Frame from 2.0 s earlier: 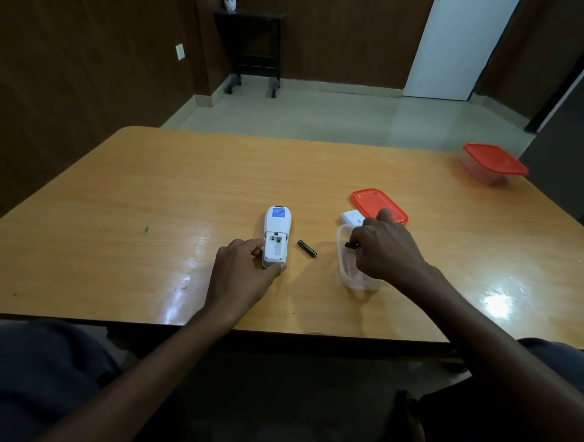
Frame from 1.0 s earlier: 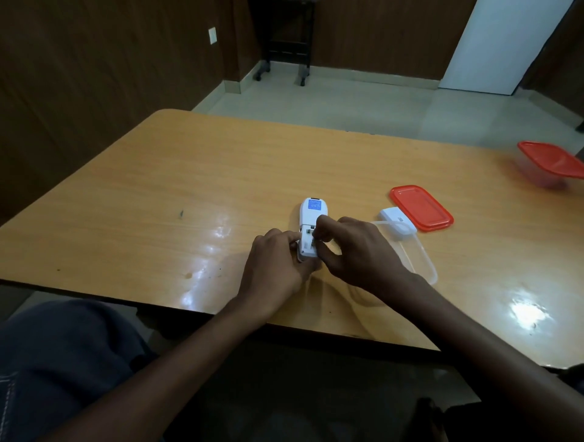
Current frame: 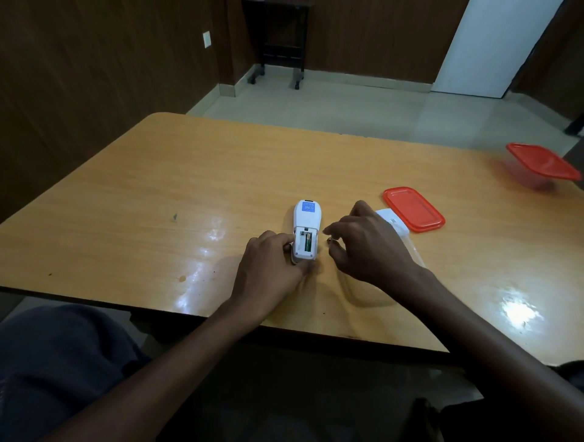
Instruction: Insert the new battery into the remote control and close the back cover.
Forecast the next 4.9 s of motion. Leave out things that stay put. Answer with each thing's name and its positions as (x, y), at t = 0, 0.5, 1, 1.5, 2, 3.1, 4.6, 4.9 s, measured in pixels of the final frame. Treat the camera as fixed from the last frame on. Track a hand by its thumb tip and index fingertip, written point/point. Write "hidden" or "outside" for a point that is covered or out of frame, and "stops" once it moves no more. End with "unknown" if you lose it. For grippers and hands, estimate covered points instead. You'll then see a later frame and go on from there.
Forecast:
black and green battery: hidden (320, 227) (312, 224) (305, 240) (302, 240) (302, 241) hidden hidden
white battery cover: (393, 221) (393, 221) (393, 221) (393, 221) (393, 221) (390, 215) (307, 242) (302, 244)
left hand: (314, 255)/(298, 228) (314, 254)/(297, 227) (313, 253)/(296, 228) (313, 253)/(297, 228) (314, 253)/(297, 230) (314, 258)/(302, 234) (280, 254)/(293, 237) (281, 259)/(300, 240)
right hand: (333, 242)/(327, 233) (325, 233)/(317, 220) (320, 229)/(311, 210) (322, 232)/(305, 225) (319, 252)/(302, 226) (381, 212)/(381, 217) (291, 240)/(306, 238) (295, 264)/(308, 248)

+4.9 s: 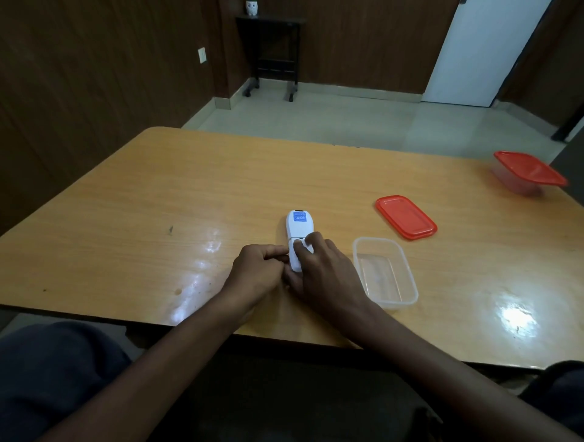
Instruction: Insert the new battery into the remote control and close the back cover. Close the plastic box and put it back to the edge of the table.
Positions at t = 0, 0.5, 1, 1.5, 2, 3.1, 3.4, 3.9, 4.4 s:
white remote control: (299, 238) (298, 236) (313, 231) (316, 228) (293, 219) (356, 189) (355, 184) (352, 188) (360, 192)
red plastic lid: (406, 217) (406, 217) (406, 217) (406, 217) (406, 217) (406, 217) (406, 217) (406, 217) (451, 189)
left hand: (276, 269)/(295, 250) (290, 250)/(297, 248) (302, 252)/(307, 229) (304, 238)/(311, 225) (287, 217)/(284, 208) (305, 253)/(305, 244) (306, 258)/(300, 261) (310, 262)/(301, 258) (341, 268)/(340, 262)
right hand: (290, 274)/(303, 258) (287, 261)/(301, 251) (293, 282)/(311, 191) (292, 282)/(310, 189) (301, 245)/(307, 198) (341, 198)/(359, 195) (337, 191)/(360, 187) (359, 194)/(378, 198) (398, 212)/(435, 199)

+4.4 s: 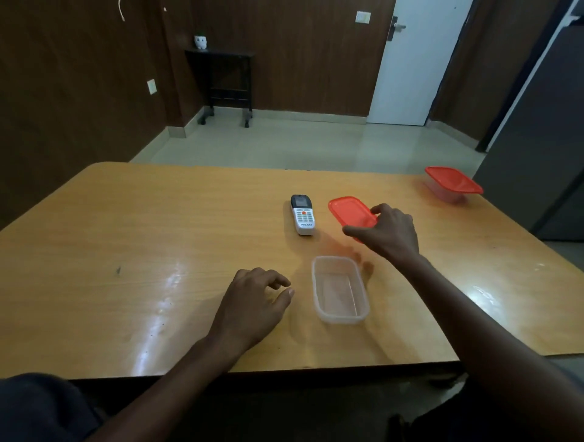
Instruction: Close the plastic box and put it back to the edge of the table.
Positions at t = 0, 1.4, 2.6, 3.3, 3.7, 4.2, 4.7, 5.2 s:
clear plastic box: (339, 289) (302, 280) (292, 277) (275, 275) (274, 268) (265, 287) (182, 284) outside
red plastic lid: (354, 214) (309, 278) (293, 284) (273, 283) (270, 274) (254, 297) (98, 289) outside
left hand: (291, 289)/(291, 283) (282, 284)/(277, 262) (278, 278)/(264, 263) (268, 262)/(257, 246) (265, 257)/(249, 232) (243, 246)/(248, 246) (75, 294)/(64, 284) outside
right hand: (339, 229)/(372, 213) (327, 273)/(326, 250) (322, 254)/(324, 245) (307, 273)/(306, 269) (300, 268)/(298, 261) (292, 272)/(287, 270) (205, 278)/(202, 280) outside

